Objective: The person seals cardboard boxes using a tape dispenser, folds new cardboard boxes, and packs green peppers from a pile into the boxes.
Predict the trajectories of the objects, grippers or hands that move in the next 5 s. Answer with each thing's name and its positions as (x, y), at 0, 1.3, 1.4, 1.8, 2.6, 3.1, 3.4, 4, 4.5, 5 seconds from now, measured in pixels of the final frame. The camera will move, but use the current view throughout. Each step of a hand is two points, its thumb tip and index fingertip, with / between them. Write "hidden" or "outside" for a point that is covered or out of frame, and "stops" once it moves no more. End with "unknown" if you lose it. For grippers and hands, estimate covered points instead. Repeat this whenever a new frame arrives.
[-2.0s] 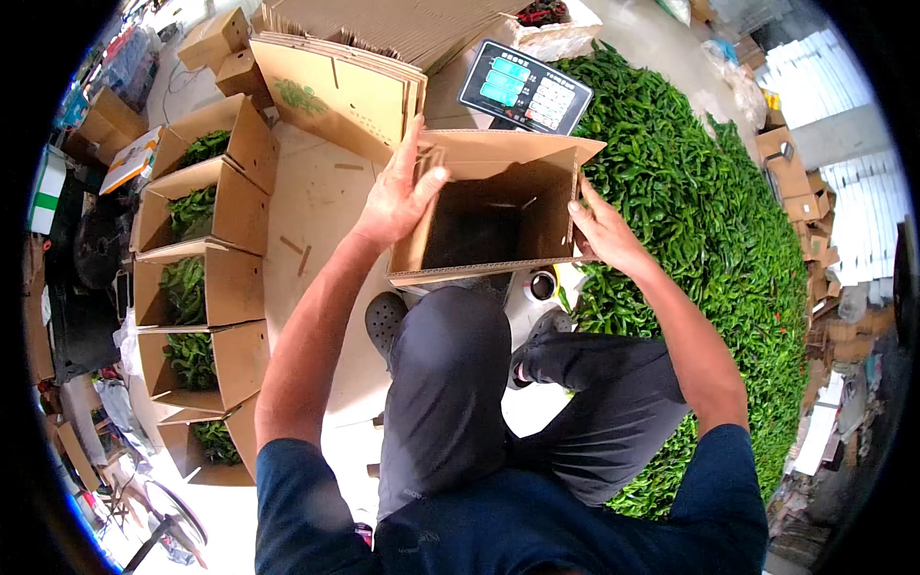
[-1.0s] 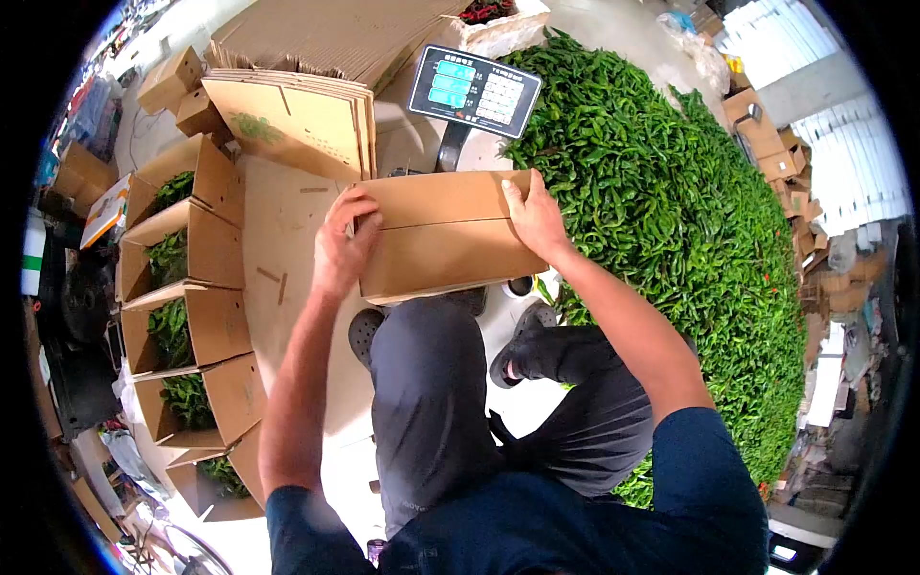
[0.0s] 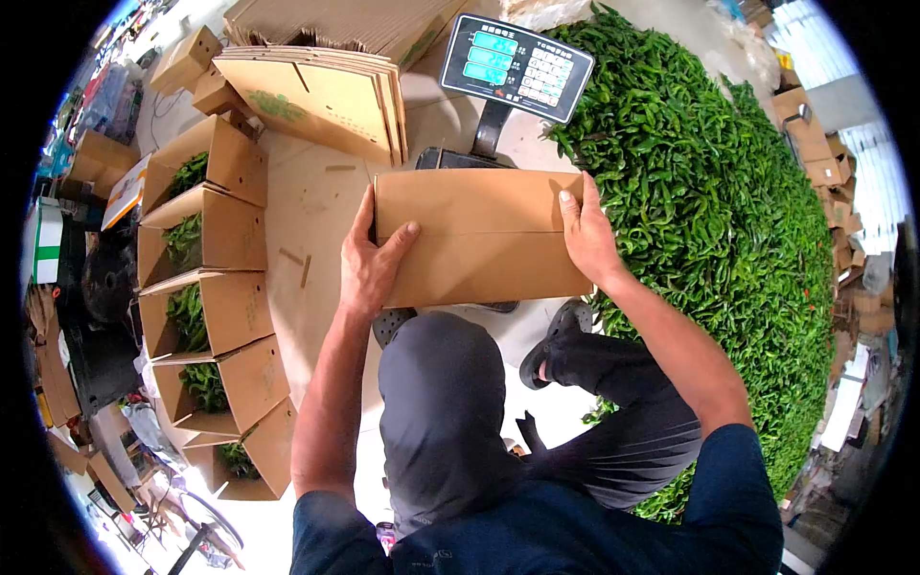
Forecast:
brown cardboard box: (480, 237) (480, 239) (481, 237) (473, 235) (475, 241) (475, 241) (475, 241) (475, 241) (472, 237) (446, 240)
yellow tape dispenser: hidden (609, 174) (626, 149) (539, 213) (530, 210) (527, 215) (510, 219) (496, 215) (504, 218) (513, 220)
left hand: (417, 226)/(376, 191) (415, 225)/(380, 186) (415, 225)/(380, 186) (409, 224)/(371, 182) (456, 205)/(471, 211) (263, 229)/(272, 240) (308, 243)/(317, 259) (310, 245)/(322, 257) (381, 243)/(382, 249) (341, 208)/(351, 173)
right hand: (564, 194)/(588, 175) (623, 196)/(629, 177) (633, 189)/(641, 163) (561, 225)/(572, 196) (561, 226)/(566, 191) (558, 233)/(569, 200) (554, 231)/(561, 193) (536, 227)/(543, 186) (537, 227)/(546, 198) (543, 231)/(547, 200)

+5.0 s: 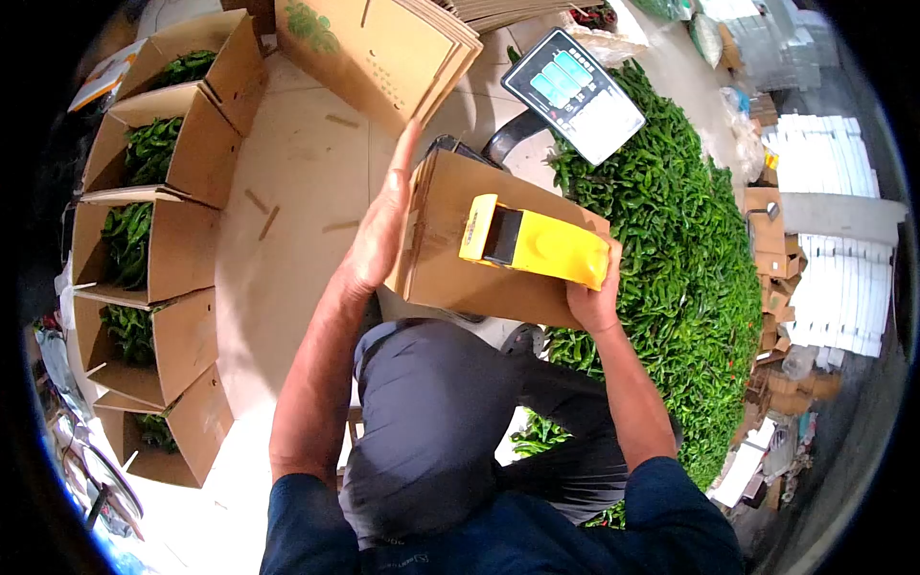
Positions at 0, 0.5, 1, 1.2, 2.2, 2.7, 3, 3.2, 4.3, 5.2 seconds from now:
brown cardboard box: (486, 244) (485, 246) (502, 250) (502, 249) (528, 260) (529, 261) (534, 255) (537, 249) (501, 244) (491, 253)
yellow tape dispenser: (535, 241) (529, 246) (529, 249) (529, 249) (621, 281) (616, 289) (580, 279) (564, 277) (564, 270) (531, 278)
left hand: (410, 173)/(411, 135) (384, 215)/(387, 200) (452, 273)/(447, 166) (444, 272)/(457, 184) (455, 273)/(462, 195) (455, 271)/(459, 191) (471, 274)/(495, 197) (565, 317)/(600, 262) (600, 312)/(628, 283) (368, 169)/(382, 174)
right hand: (570, 263)/(587, 237) (575, 268)/(591, 239) (576, 264)/(589, 243) (573, 266)/(589, 240) (643, 303)/(657, 276) (644, 309)/(657, 285) (584, 302)/(601, 277) (549, 294)/(568, 269) (537, 283)/(530, 270) (619, 250)/(601, 223)

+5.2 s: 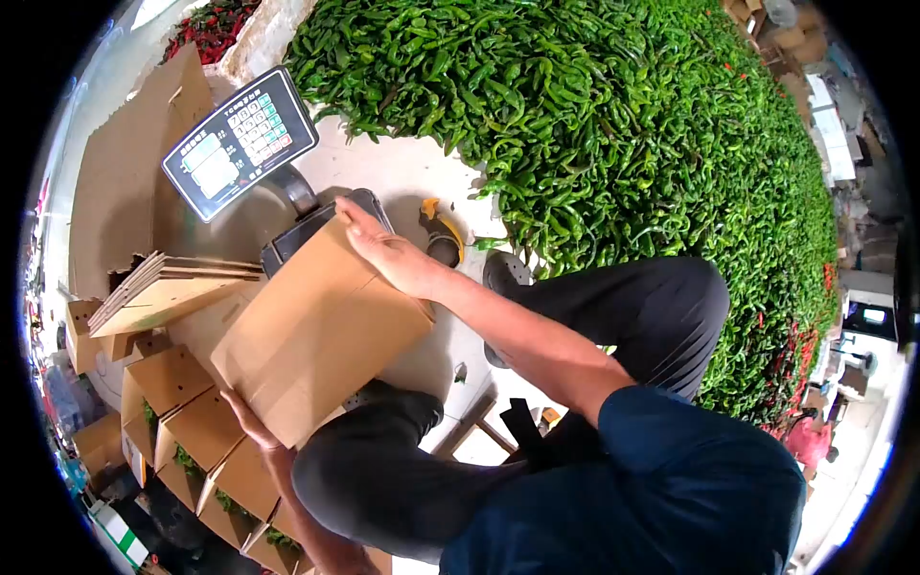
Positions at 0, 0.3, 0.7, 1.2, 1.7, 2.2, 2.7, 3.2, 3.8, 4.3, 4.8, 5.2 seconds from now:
brown cardboard box: (322, 331) (326, 324) (318, 267) (319, 295) stops
handful of green peppers: hidden hidden hidden hidden hidden (537, 162) (542, 172) (550, 175) (551, 185) (610, 140) (298, 293) (324, 292)
left hand: (223, 389)/(238, 366) (264, 363)/(284, 354) (278, 361)/(303, 359) (237, 407)/(233, 387) (532, 274)/(498, 236) (505, 141)/(462, 139) (522, 158)/(500, 164) (549, 181)/(531, 173) (553, 176)/(543, 175) (638, 151)/(614, 123) (268, 352)/(234, 303) (418, 415)/(414, 387)
right hand: (351, 230)/(345, 200) (387, 236)/(377, 237) (417, 226)/(403, 240) (490, 197)/(488, 174) (591, 184)/(625, 174) (572, 155)/(619, 145) (566, 176)/(591, 161) (558, 184)/(570, 169) (557, 186)/(560, 186) (638, 176)/(634, 141) (361, 312)/(333, 292) (492, 172)/(493, 152)

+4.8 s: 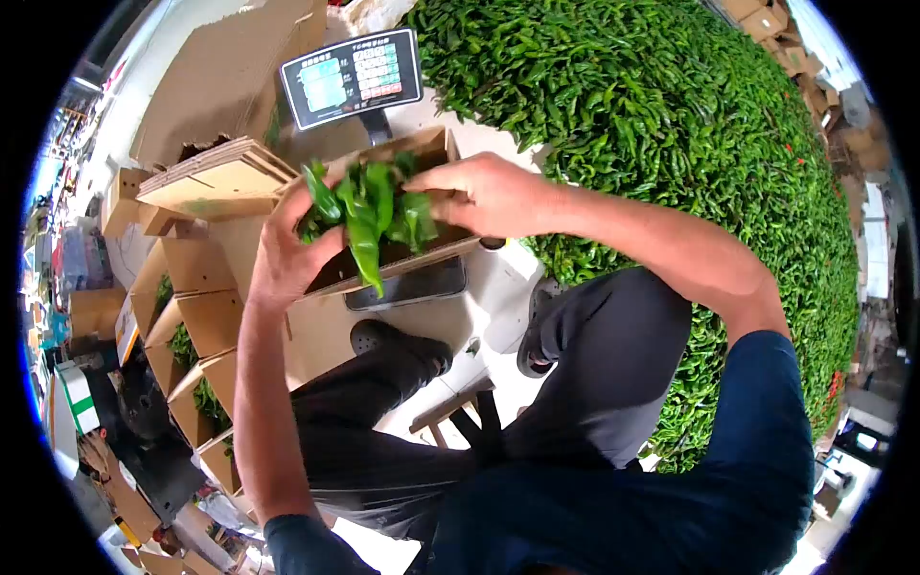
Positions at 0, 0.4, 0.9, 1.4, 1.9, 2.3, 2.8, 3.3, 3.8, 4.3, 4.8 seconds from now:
handful of green peppers: (367, 213) (385, 225) (385, 225) (385, 225) (385, 225) (385, 225) (385, 225) (385, 225) hidden hidden hidden
handful of green peppers: hidden hidden (578, 242) (574, 236) (575, 247) (570, 254) (574, 242) (611, 152) (368, 220) (403, 211) (403, 211)
single green pepper: hidden hidden hidden hidden hidden hidden hidden (549, 265) (512, 201) (479, 151) (494, 158)
left hand: (345, 223)/(331, 179) (444, 331)/(447, 310) (558, 241)/(527, 211) (568, 250)/(541, 217) (574, 254)/(563, 221) (568, 284)/(566, 231) (583, 257)/(580, 219) (619, 191)/(629, 108) (316, 252)/(328, 199) (440, 386)/(471, 372) (485, 352)/(490, 337)
right hand: (438, 216)/(419, 197) (559, 169)/(564, 156) (589, 256)/(611, 219) (577, 251)/(601, 219) (578, 259)/(593, 228) (570, 263)/(586, 234) (585, 231)/(593, 214) (647, 156)/(662, 114) (433, 201)/(424, 187) (540, 226)/(548, 203) (503, 175)/(502, 163)

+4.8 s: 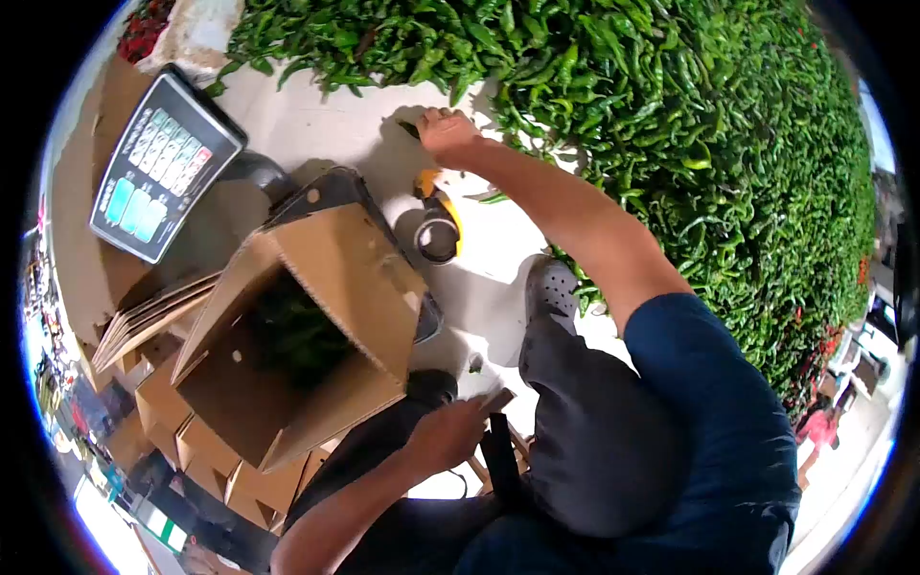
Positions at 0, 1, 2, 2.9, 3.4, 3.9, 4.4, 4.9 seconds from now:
handful of green peppers: hidden hidden (584, 249) (584, 236) (628, 272) (743, 246) (299, 346) (299, 346)
left hand: (480, 429)/(482, 400) (549, 178)/(561, 164) (535, 233)/(517, 195) (585, 236)/(570, 221) (635, 292)/(638, 254) (716, 451)/(825, 351) (258, 447)/(235, 406) (253, 454)/(217, 399)
right hand: (440, 148)/(432, 130) (608, 309)/(610, 309) (615, 289)/(609, 286) (613, 235)/(602, 235) (645, 272)/(635, 261) (850, 491)/(883, 367) (510, 162)/(505, 140) (583, 202)/(564, 187)

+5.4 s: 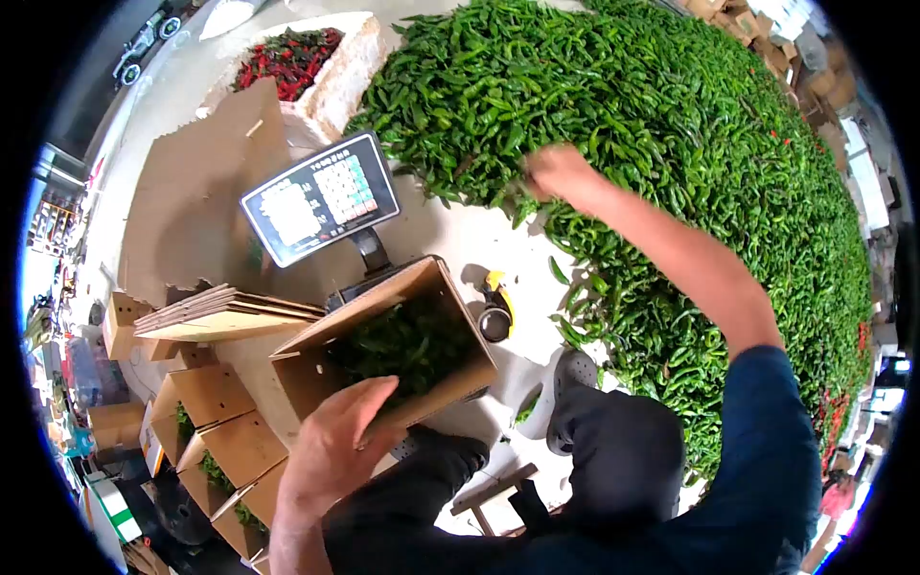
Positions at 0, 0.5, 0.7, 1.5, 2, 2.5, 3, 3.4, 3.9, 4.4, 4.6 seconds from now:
handful of green peppers: hidden hidden hidden hidden (607, 326) (633, 336) (650, 333) (648, 337) (668, 296) (430, 330) (359, 382)
left hand: (398, 437)/(389, 382) (460, 472)/(466, 421) (542, 476)/(555, 439) (565, 353)/(554, 345) (576, 313)/(567, 286) (635, 308)/(624, 283) (646, 346)/(644, 317) (647, 358)/(648, 324) (670, 332)/(676, 284) (435, 411)/(403, 329) (352, 427)/(359, 380)
right hand: (533, 179)/(524, 174) (575, 172)/(579, 145) (614, 307)/(631, 276) (613, 281)/(616, 267) (622, 372)/(634, 347) (647, 345)/(655, 354) (662, 341)/(644, 347) (652, 348)/(636, 348) (670, 318)/(665, 295) (479, 428)/(478, 282) (448, 378)/(429, 343)

